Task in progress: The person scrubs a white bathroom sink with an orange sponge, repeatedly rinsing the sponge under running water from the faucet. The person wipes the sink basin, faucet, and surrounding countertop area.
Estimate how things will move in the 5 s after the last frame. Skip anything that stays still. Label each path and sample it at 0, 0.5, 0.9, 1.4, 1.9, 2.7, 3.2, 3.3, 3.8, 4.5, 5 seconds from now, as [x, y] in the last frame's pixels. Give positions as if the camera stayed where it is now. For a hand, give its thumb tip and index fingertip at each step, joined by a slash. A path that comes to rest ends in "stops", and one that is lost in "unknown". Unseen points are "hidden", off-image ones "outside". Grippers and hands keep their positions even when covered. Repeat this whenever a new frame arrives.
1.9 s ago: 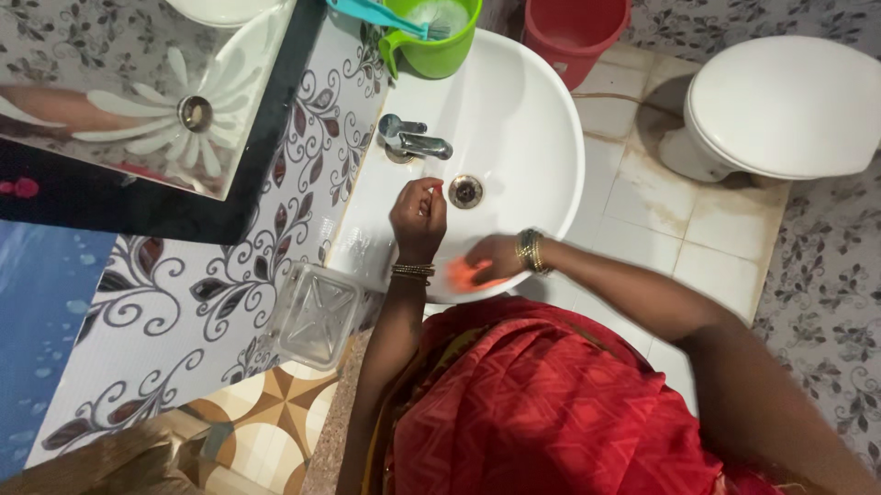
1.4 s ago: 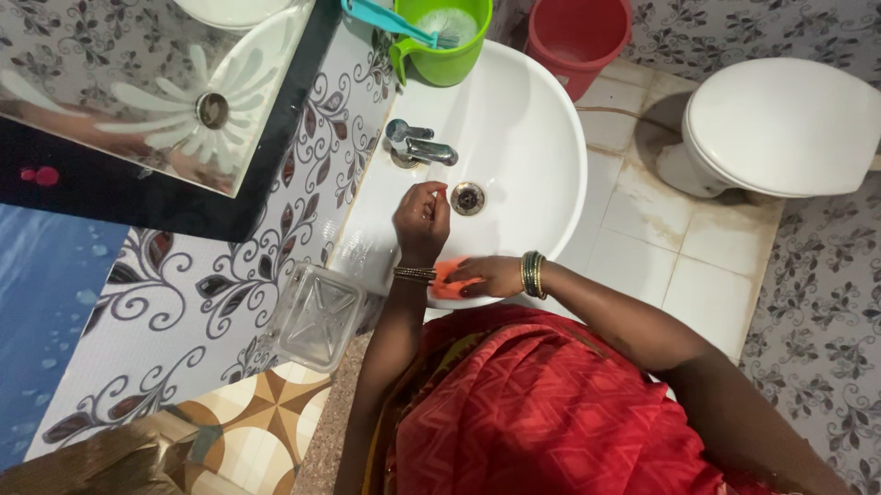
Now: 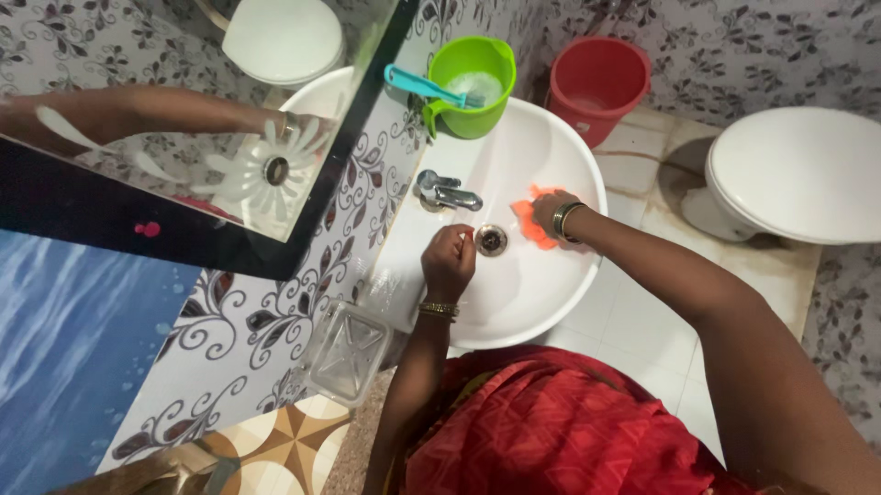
orange sponge cloth: [537, 217] [513, 188] [486, 323] [566, 162] [501, 313] [561, 267] [491, 317] [467, 325] [402, 332] [551, 287] [541, 120]
left hand: [467, 236]/[468, 235] [469, 233]/[469, 232] [467, 233]/[467, 230] [465, 234]/[464, 239] [463, 231]/[465, 229] [462, 235]/[461, 236] [454, 257]/[456, 252] [459, 273]/[462, 268] [451, 350]/[451, 344] [467, 277]/[467, 276] [476, 245]/[475, 243]
right hand: [548, 231]/[526, 210] [518, 208]/[502, 193] [510, 325]/[499, 315] [575, 188]/[569, 177] [496, 333]/[502, 318] [571, 278]/[563, 265] [491, 329]/[496, 325] [446, 347]/[451, 341] [410, 365]/[412, 346] [540, 299]/[550, 292] [548, 148]/[537, 125]

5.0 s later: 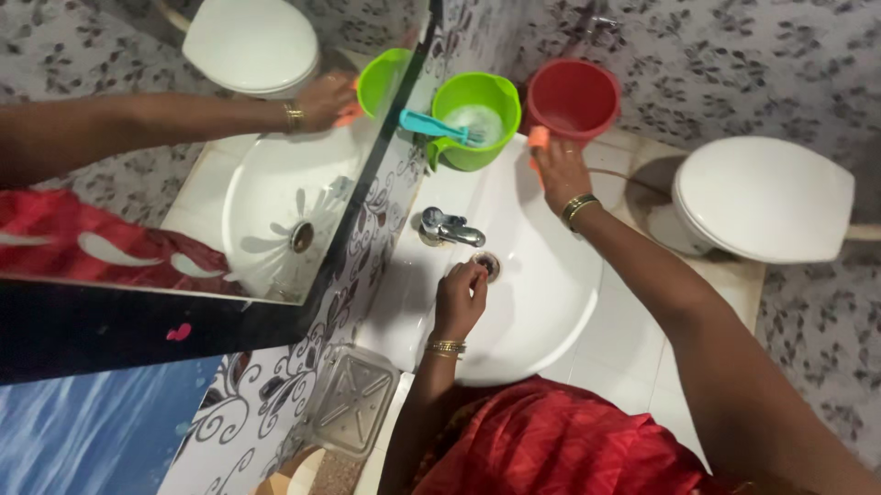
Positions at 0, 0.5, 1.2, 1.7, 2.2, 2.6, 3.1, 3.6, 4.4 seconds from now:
orange sponge cloth: [541, 146] [511, 208] [482, 190] [445, 269] [467, 197] [440, 182] [424, 185] [474, 223] [396, 263]
left hand: [485, 276]/[484, 275] [487, 278]/[486, 274] [512, 301]/[512, 295] [471, 307]/[471, 301] [479, 305]/[479, 302] [475, 303]/[477, 299] [475, 302]/[475, 299] [471, 306]/[471, 303] [478, 389]/[478, 386]
right hand: [548, 174]/[537, 150] [512, 230]/[495, 211] [480, 199]/[488, 179] [448, 268]/[447, 254] [468, 198]/[480, 183] [457, 192]/[446, 168] [450, 205]/[424, 190] [478, 237]/[476, 210] [387, 288]/[392, 250]

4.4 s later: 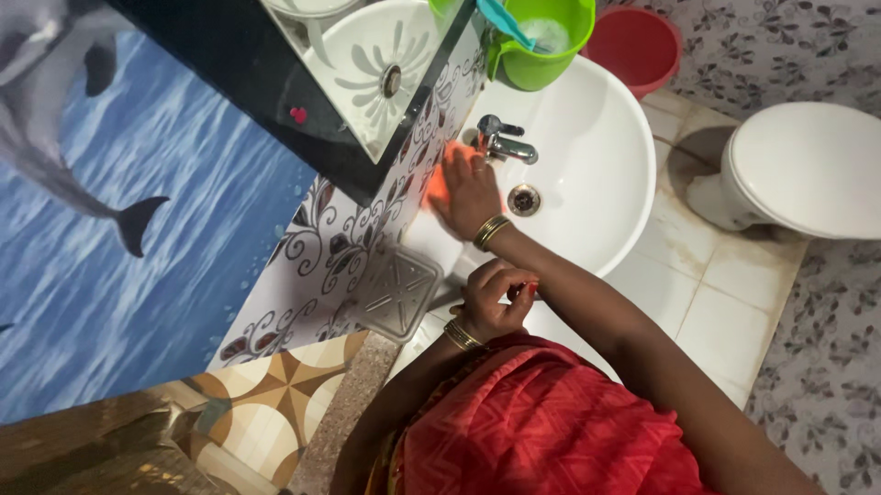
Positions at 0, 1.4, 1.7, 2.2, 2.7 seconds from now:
orange sponge cloth: [449, 173] [518, 284] [608, 209] [511, 290] [598, 228]
left hand: [529, 280]/[530, 275] [503, 265]/[501, 250] [501, 257]/[500, 250] [491, 240]/[493, 237] [493, 234]/[496, 233]
right hand: [437, 198]/[447, 159] [498, 302]/[492, 293] [601, 238]/[591, 228] [462, 313]/[474, 291] [597, 253]/[583, 240]

